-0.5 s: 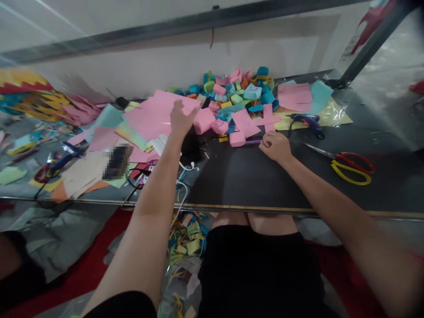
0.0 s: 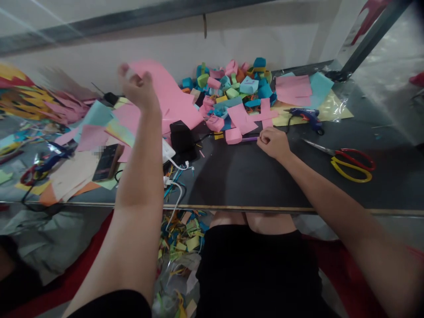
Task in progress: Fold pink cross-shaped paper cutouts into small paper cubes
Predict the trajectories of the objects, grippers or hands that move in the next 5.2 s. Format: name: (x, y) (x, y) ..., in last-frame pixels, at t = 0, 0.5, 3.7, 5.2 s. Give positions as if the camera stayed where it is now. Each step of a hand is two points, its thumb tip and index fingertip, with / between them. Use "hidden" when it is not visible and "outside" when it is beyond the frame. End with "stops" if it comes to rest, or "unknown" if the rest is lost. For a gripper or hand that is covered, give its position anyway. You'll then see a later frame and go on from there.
large pink paper sheet: (162, 92) (128, 83) hidden (162, 108)
left hand: (147, 81)/(126, 63) (160, 88)/(146, 74) unknown
right hand: (259, 139)/(268, 144) (258, 140)/(267, 145) (257, 143)/(266, 147) (260, 130)/(266, 124)

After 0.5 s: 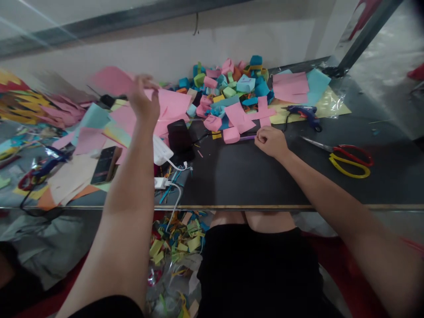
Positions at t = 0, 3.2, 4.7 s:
large pink paper sheet: (125, 85) hidden (159, 108)
right hand: (257, 138)/(266, 143) (255, 141)/(265, 146) (258, 128)/(264, 122)

